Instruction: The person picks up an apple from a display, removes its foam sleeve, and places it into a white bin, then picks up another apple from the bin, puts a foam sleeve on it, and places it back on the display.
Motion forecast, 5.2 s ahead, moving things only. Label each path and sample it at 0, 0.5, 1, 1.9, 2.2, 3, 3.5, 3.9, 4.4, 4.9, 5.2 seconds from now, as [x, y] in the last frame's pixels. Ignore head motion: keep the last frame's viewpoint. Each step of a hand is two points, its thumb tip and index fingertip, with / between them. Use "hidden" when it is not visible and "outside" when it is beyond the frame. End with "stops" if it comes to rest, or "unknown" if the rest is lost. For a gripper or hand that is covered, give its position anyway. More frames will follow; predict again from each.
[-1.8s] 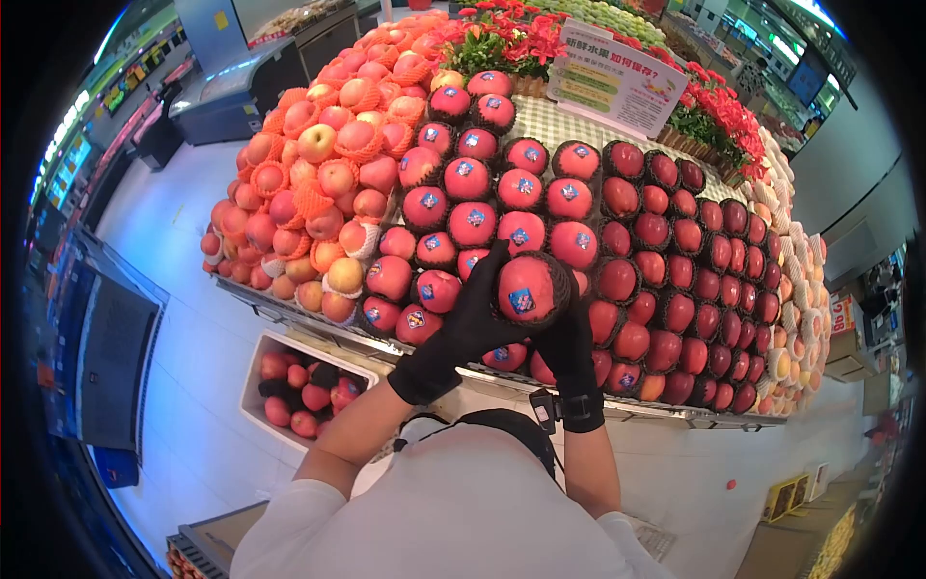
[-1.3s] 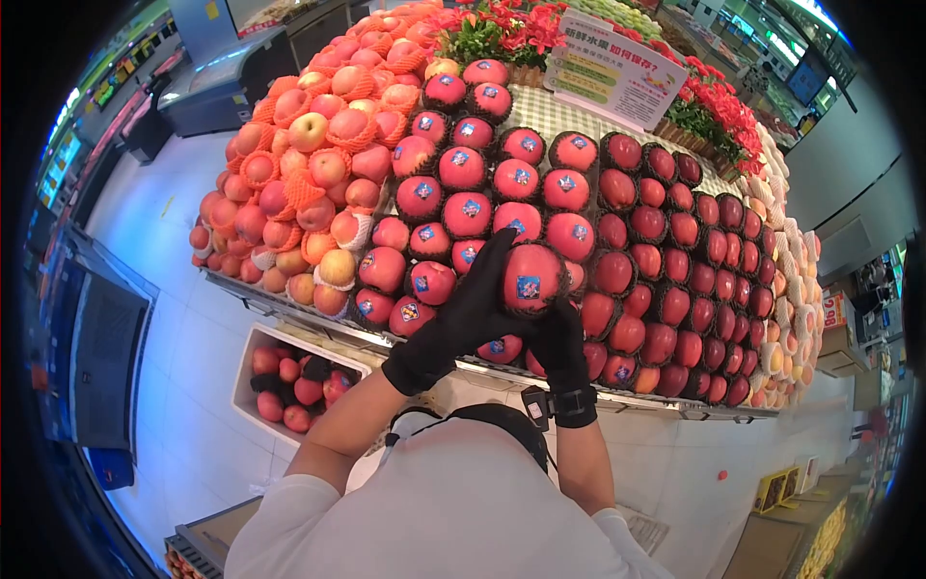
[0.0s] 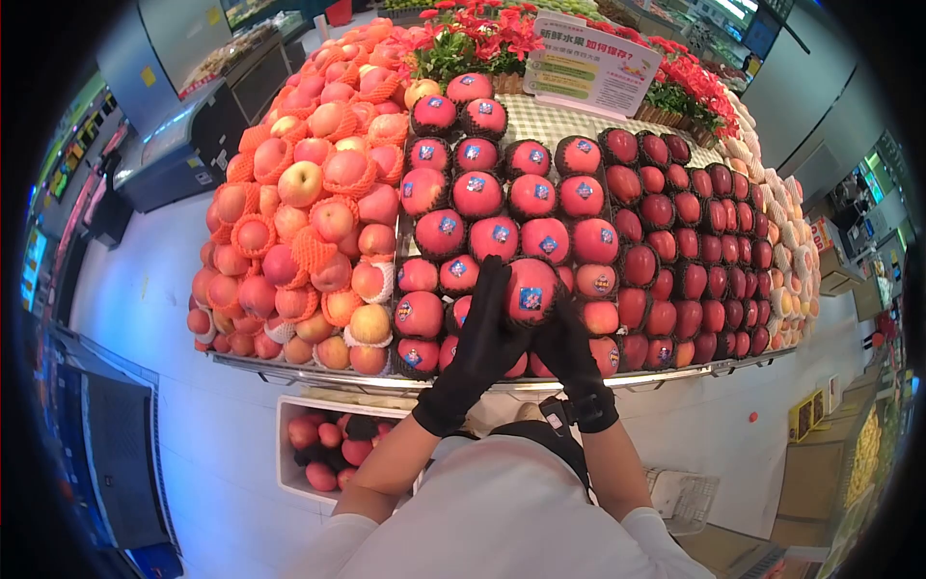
red apple in black foam sleeve: [530, 291] [550, 279] [588, 264] [587, 255] [574, 208] [546, 110] [535, 119] stops
left hand: [535, 336]/[508, 271] [567, 322]/[529, 241] [609, 300]/[582, 228] [611, 289]/[602, 218] [592, 241]/[579, 170] [557, 129]/[553, 90] [550, 136]/[540, 96] [547, 142]/[543, 106] [549, 141]/[541, 93] [542, 142]/[545, 108] [549, 142]/[552, 113]
right hand: [556, 297]/[535, 278] [568, 299]/[571, 260] [607, 284]/[606, 250] [599, 281]/[613, 241] [604, 286]/[606, 253] [615, 295]/[612, 276] [621, 292]/[618, 274] stops

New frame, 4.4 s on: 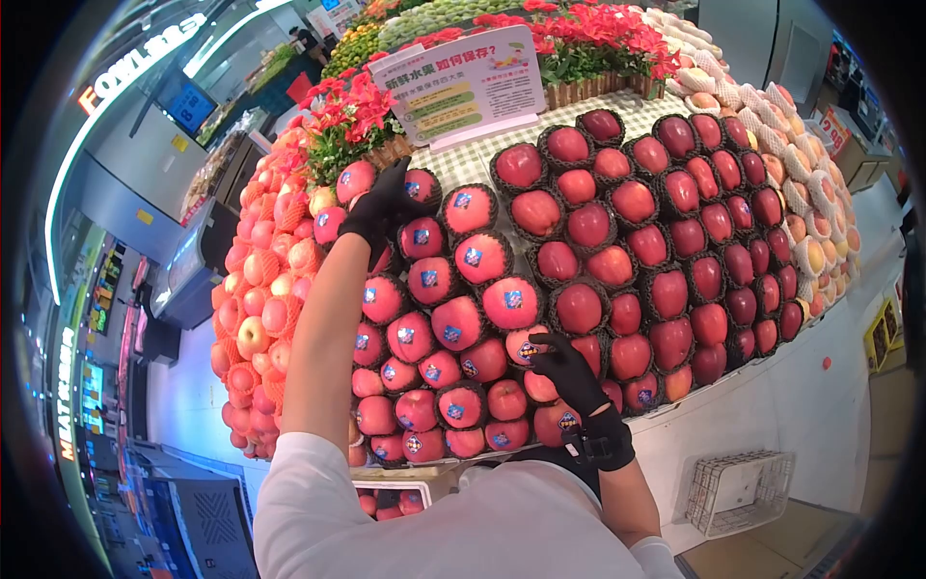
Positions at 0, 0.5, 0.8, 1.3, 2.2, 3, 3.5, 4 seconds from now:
left hand: [427, 211]/[407, 156] [425, 213]/[416, 171] [424, 214]/[419, 177] [428, 215]/[422, 181] [397, 210]/[379, 171] [382, 343]/[377, 332] [364, 446]/[375, 456] [359, 487]/[368, 495]
right hand: [533, 359]/[532, 340] [541, 360]/[540, 340] [536, 358]/[536, 338] [538, 355]/[537, 336] [530, 363]/[531, 362] [534, 378]/[529, 379] [485, 404]/[488, 396] [451, 431]/[467, 433]

